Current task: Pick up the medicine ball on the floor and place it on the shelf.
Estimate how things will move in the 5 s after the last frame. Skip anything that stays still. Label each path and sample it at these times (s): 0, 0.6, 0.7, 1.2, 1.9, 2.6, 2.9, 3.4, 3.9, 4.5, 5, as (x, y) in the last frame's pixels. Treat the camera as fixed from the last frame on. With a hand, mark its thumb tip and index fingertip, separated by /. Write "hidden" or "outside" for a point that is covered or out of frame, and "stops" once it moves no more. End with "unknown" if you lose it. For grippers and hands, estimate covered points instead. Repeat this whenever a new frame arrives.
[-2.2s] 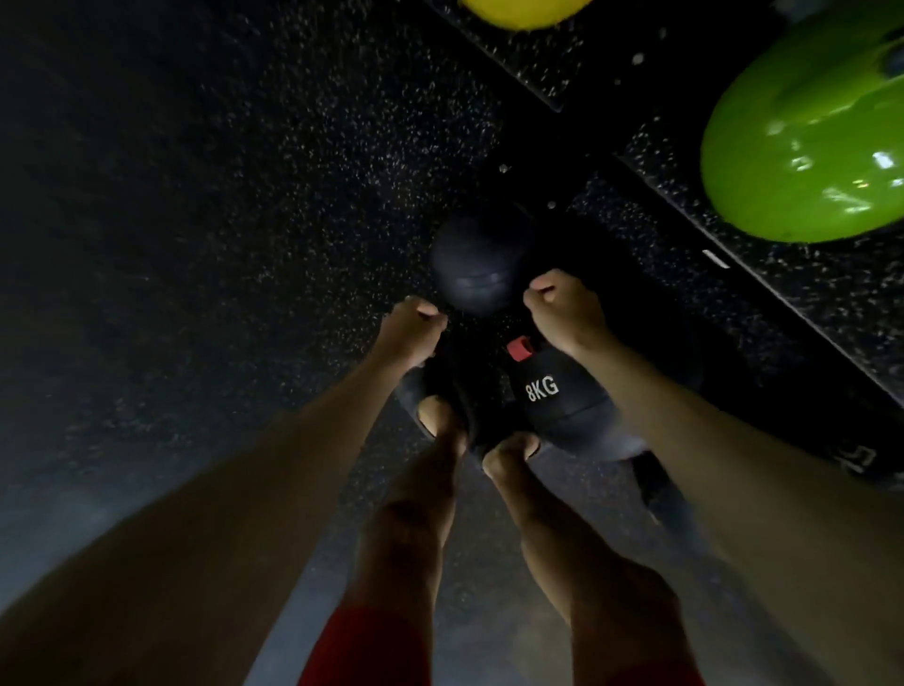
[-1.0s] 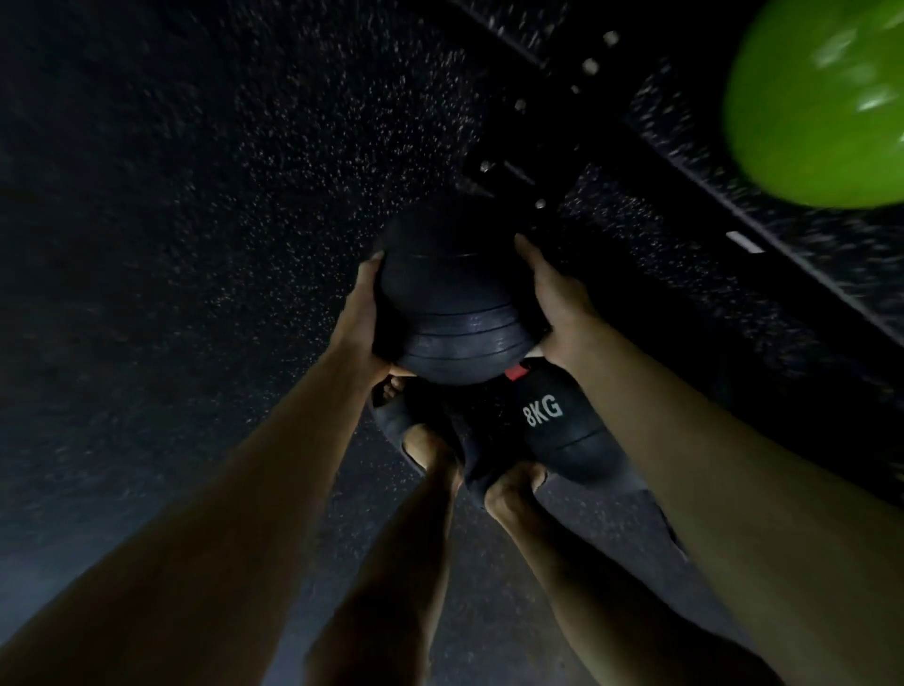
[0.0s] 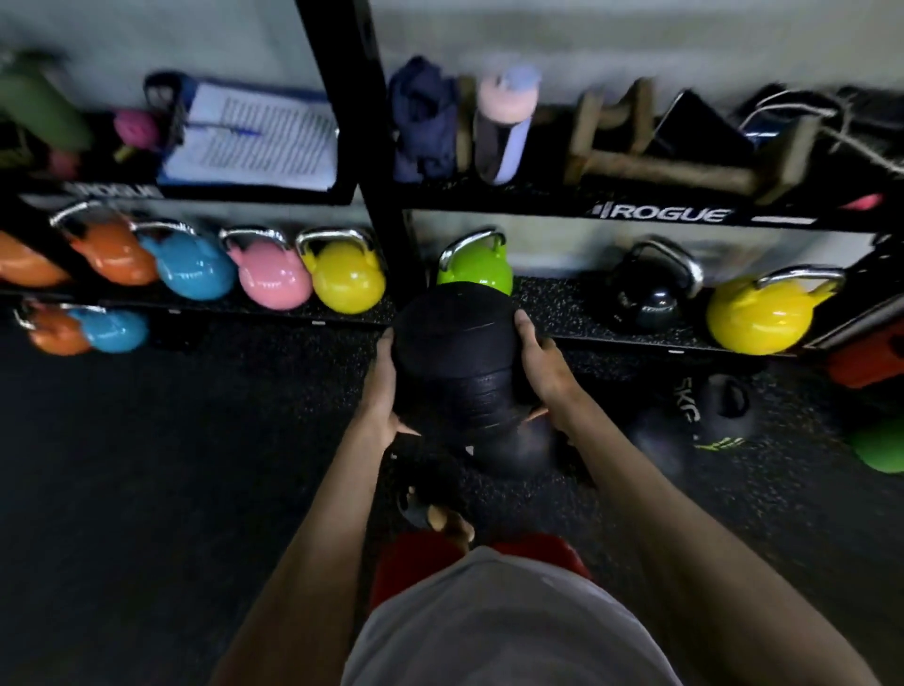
small black slam ball: (460, 362) (503, 139) (507, 49) outside outside outside outside outside stops
8KG black wall ball with red tab: (511, 447) (511, 447) (511, 447) (511, 447) (511, 447) (511, 447) (511, 447) (511, 447) (511, 447) (511, 447) (505, 420)
left hand: (390, 321)/(422, 347) (376, 2)/(420, 90) outside/(421, 13) outside outside outside outside (490, 101)/(492, 84) (490, 378)/(492, 382) (471, 439)/(474, 445) (461, 452)/(473, 462)
right hand: (520, 295)/(524, 337) (645, 4)/(617, 106) outside/(632, 38) outside outside outside outside (568, 123)/(557, 127) (544, 379)/(537, 390) (526, 407)/(529, 416) (530, 376)/(542, 380)

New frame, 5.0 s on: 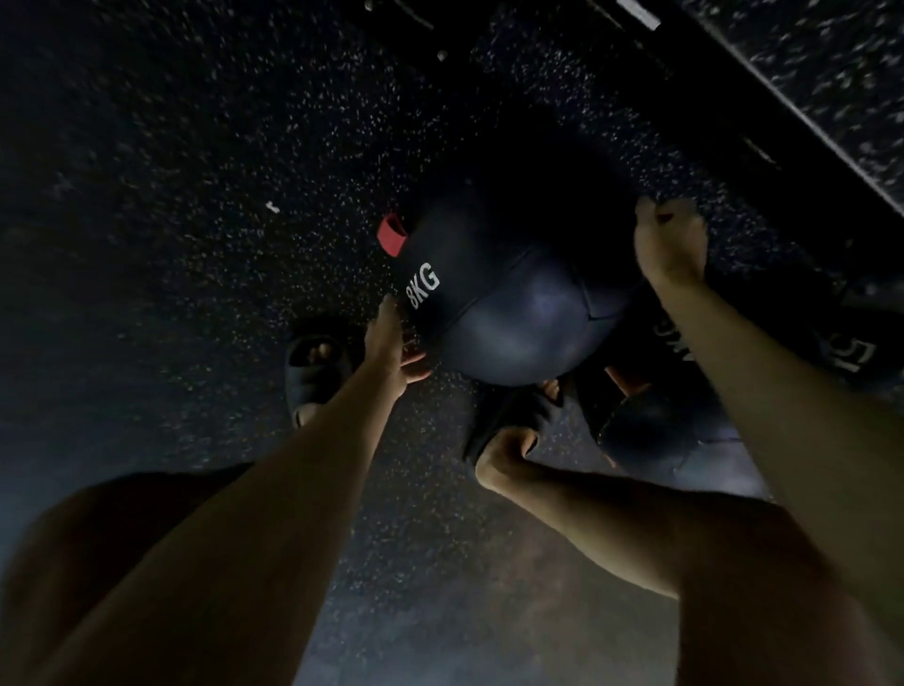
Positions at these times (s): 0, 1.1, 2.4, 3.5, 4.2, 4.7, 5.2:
8KG black wall ball with red tab: (516, 262) (441, 447) hidden hidden hidden hidden hidden
left hand: (393, 290)/(412, 309) (123, 390)/(222, 417) unknown
right hand: (638, 200)/(646, 219) (705, 411)/(657, 384) unknown

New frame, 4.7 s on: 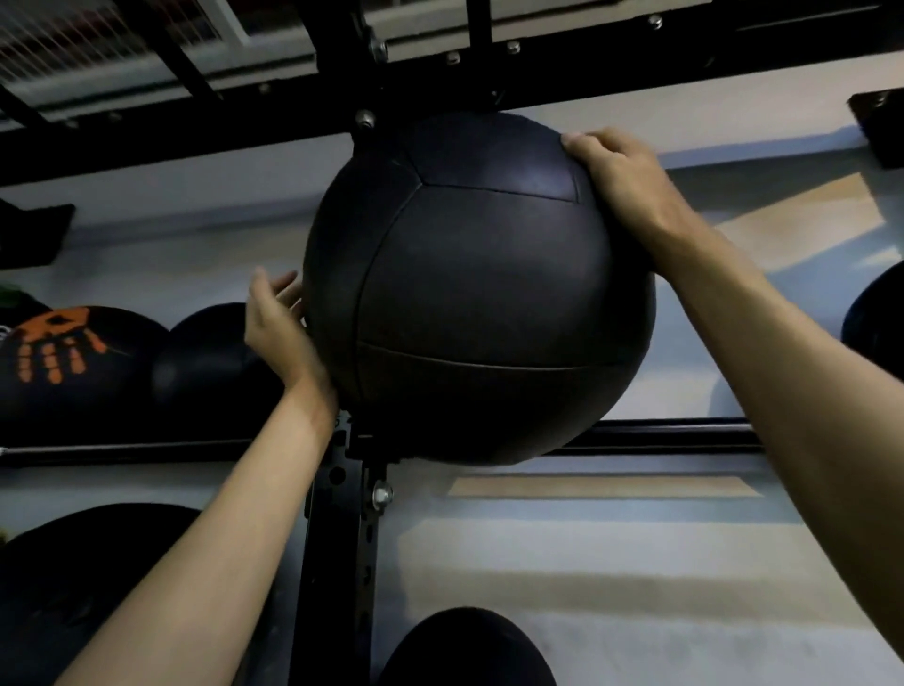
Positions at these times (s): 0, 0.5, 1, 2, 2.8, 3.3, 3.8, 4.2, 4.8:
8KG black wall ball with red tab: (479, 289) (475, 297) (479, 305) (495, 320) (493, 318) (496, 341) stops
left hand: (270, 274)/(305, 285) (346, 237)/(347, 229) (376, 215)/(371, 221) (436, 254)/(411, 242) (476, 358)/(447, 287) (580, 685)/(571, 652) unknown
right hand: (563, 134)/(555, 142) (528, 160)/(531, 176) (554, 195)/(550, 197) (576, 274)/(593, 258) (540, 353)/(569, 294) outside unknown

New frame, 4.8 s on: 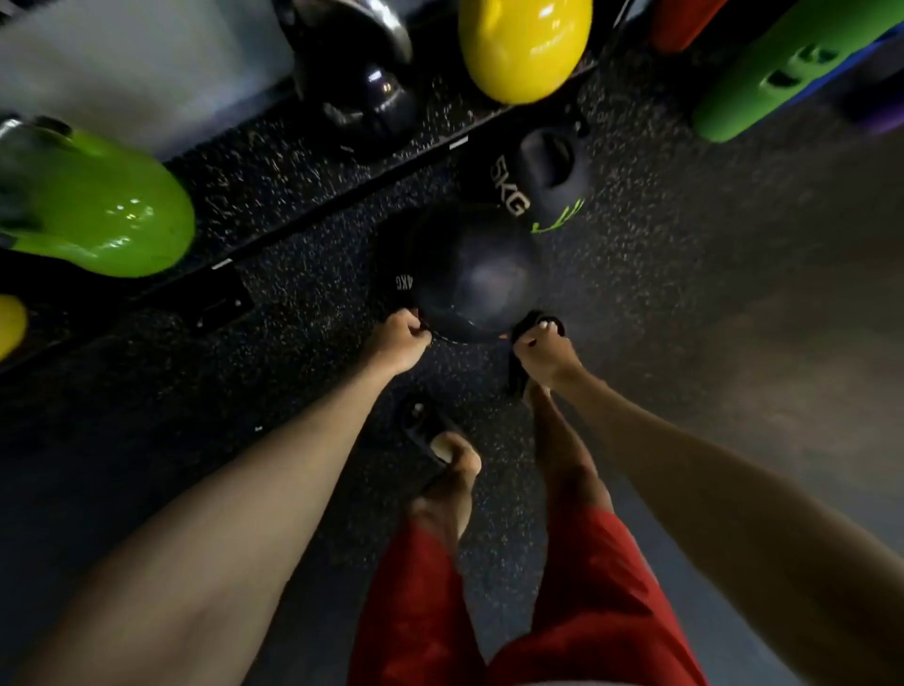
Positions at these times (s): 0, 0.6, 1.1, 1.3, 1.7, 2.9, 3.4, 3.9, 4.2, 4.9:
4KG black stitched wall ball: (470, 273) (470, 272) (469, 275) (482, 288) (520, 294) hidden hidden hidden hidden hidden
left hand: (429, 332)/(420, 330) (417, 234)/(393, 246) (418, 227)/(414, 242) (422, 238)/(426, 256) (422, 226)/(437, 249) unknown
right hand: (524, 343)/(523, 351) (542, 274)/(531, 293) (543, 270)/(521, 276) (562, 280)/(539, 285) (642, 286)/(614, 292) unknown

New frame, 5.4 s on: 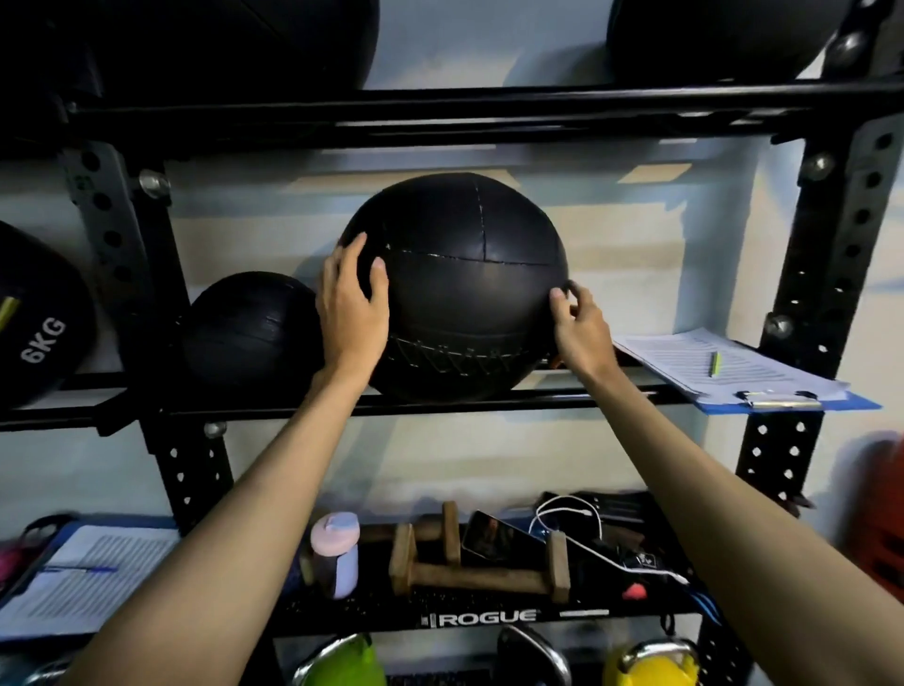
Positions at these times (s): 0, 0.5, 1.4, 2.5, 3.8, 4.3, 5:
5KG handled medicine ball with green print: outside outside outside outside outside outside (776, 646)
left hand: (378, 262)/(365, 234) (633, 581)/(634, 573) outside outside outside outside (622, 584)/(630, 584)
right hand: (554, 292)/(560, 284) (706, 594)/(701, 598) outside outside outside outside (882, 642)/(883, 652)

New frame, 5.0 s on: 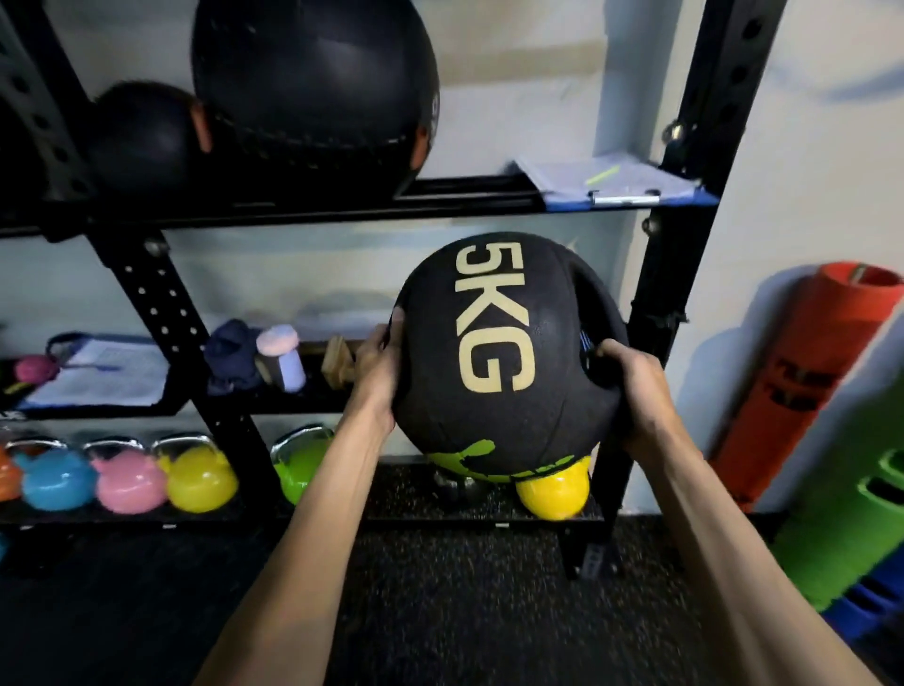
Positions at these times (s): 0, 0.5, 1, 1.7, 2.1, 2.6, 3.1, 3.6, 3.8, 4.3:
4KG black stitched wall ball: (316, 88) (316, 88) (316, 88) (316, 88) (316, 88) (316, 88) (314, 80) (292, 83) (296, 86) (286, 80)
5KG handled medicine ball with green print: (508, 358) (517, 161) (512, 103) (513, 103) (516, 100) (524, 99) (517, 107) (490, 121) (492, 140) (494, 128)
blue clipboard with papers and yellow pen: (614, 182) (614, 182) (614, 182) (626, 175) (620, 165) (603, 149) stops
left hand: (403, 319)/(419, 325) (390, 103)/(406, 142) (436, 38)/(423, 70) (461, 48)/(438, 58) (462, 43)/(437, 51) (465, 36)/(433, 45) (425, 73)/(409, 25) (356, 52)/outside (365, 63)/outside (381, 69)/(377, 19)
right hand: (587, 354)/(579, 357) (600, 139)/(588, 141) (578, 73)/(576, 75) (608, 160)/(620, 159) (571, 170)/(573, 177) (637, 47)/(604, 59) (613, 20)/(585, 43) (558, 29)/(555, 51) (568, 62)/(562, 83) (575, 79)/(560, 99)

